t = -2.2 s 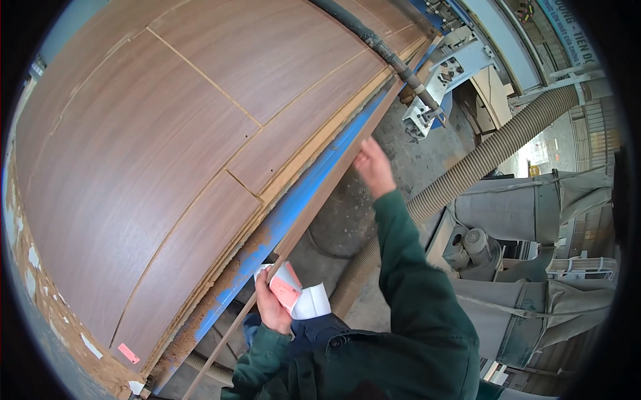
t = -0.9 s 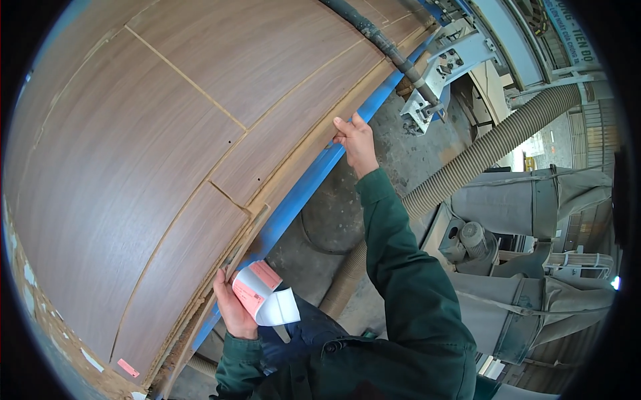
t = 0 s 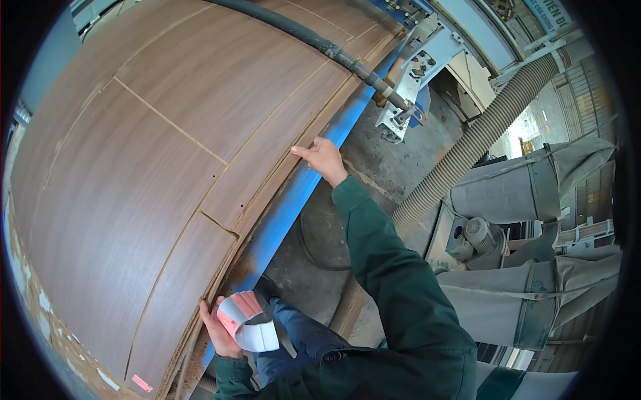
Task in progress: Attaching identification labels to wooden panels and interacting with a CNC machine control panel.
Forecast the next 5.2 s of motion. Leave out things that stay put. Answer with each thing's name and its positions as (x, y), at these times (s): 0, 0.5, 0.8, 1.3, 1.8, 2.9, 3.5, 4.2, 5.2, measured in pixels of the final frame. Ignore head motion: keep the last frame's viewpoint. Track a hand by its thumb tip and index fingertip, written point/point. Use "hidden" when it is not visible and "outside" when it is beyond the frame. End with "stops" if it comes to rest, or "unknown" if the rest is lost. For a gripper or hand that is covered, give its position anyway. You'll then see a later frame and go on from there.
long thin wooden offcut strip: (275, 183) (276, 182) (290, 222) (402, 54) stops
backing strip of pink labels: (243, 320) (219, 326) (233, 337) (234, 366) hidden (451, 372) (489, 296) (505, 227) (490, 111)
left hand: (201, 302)/(222, 301) (193, 333)/(187, 333) (215, 348)/(211, 350) (249, 381)/(242, 381) outside (466, 370)/(464, 368) (486, 282)/(486, 277) (500, 223)/(498, 212) (490, 108)/(488, 108)
right hand: (294, 150)/(311, 152) (296, 145)/(302, 138) (307, 192)/(312, 181) (317, 356)/(321, 348) (332, 375)/(328, 381) (450, 371)/(450, 363) (495, 302)/(494, 302) (507, 222)/(506, 222) (494, 109)/(493, 111)

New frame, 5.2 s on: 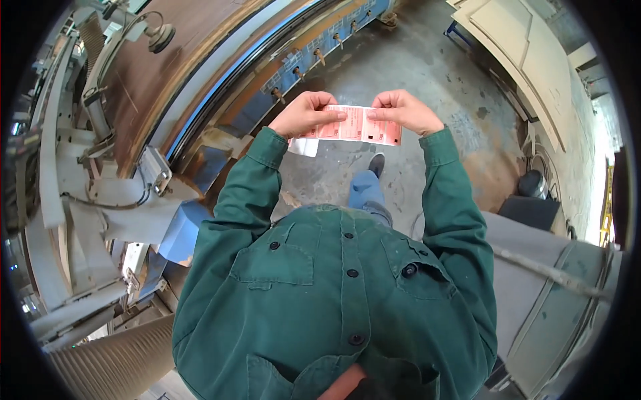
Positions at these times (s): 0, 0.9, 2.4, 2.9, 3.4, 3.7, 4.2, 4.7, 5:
backing strip of pink labels: (346, 124) (339, 1) outside outside outside outside (306, 5) (306, 8) (306, 11)
left hand: (341, 116)/(336, 117) (325, 1)/(322, 6) outside outside outside outside (298, 3)/(301, 6) (297, 6)/(299, 9) (297, 9)/(299, 12)
right hand: (371, 114)/(375, 118) outside outside outside outside outside outside outside outside

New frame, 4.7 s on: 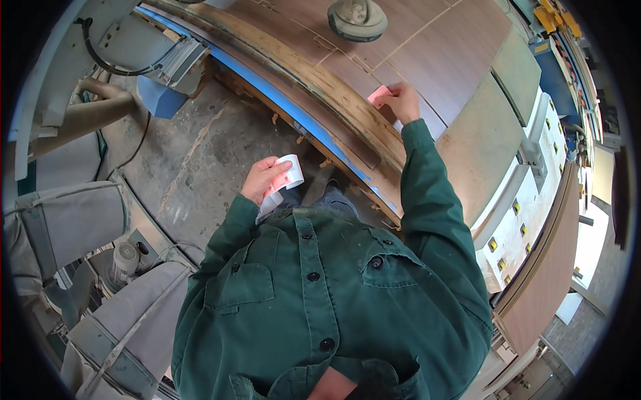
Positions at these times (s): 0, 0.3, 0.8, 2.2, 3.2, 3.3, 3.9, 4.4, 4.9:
backing strip of pink labels: (285, 175) (280, 176) (263, 175) (290, 165) (319, 238) (331, 227) (324, 228) (322, 216) (316, 239)
pink identification label: hidden hidden hidden hidden (346, 257) (368, 247) (431, 110) (434, 114) (431, 116)
left hand: (288, 163)/(288, 165) (284, 163)/(284, 165) (269, 159)/(269, 162) (247, 175)/(245, 173) (327, 222)/(332, 217) (341, 217)/(344, 214) (327, 215)/(329, 214) (318, 216)/(320, 213) (313, 226)/(315, 225)
right hand: (380, 98)/(389, 91) (385, 89)/(386, 91) (371, 88)/(398, 87) (359, 139)/(362, 143) (340, 231)/(333, 223) (367, 217)/(363, 214) (423, 105)/(425, 100) (428, 103)/(428, 101) (424, 101)/(438, 98)

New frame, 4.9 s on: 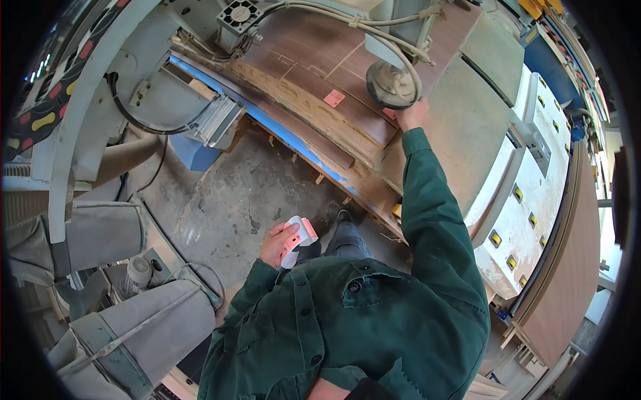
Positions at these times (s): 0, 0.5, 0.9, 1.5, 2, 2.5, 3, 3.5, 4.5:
backing strip of pink labels: (298, 237) (303, 227) (296, 231) (294, 269) (309, 290) (333, 303) (338, 321) (307, 314) (236, 254)
pink identification label: (391, 112) (386, 115) (389, 128) stops
left hand: (295, 225)/(298, 225) (298, 223)/(301, 223) (295, 222)/(298, 221) (290, 267)/(288, 259) (281, 286)/(279, 282) (291, 296)/(289, 292) (324, 322)/(327, 305) (307, 312)/(306, 305) (223, 250)/(225, 242)
right hand: (394, 104)/(407, 98) (392, 115)/(400, 108) (376, 114)/(388, 108) (308, 265)/(310, 261) (344, 289)/(349, 287) (373, 307)/(378, 304) (335, 320)/(338, 316) (322, 312)/(327, 309) (250, 254)/(258, 250)

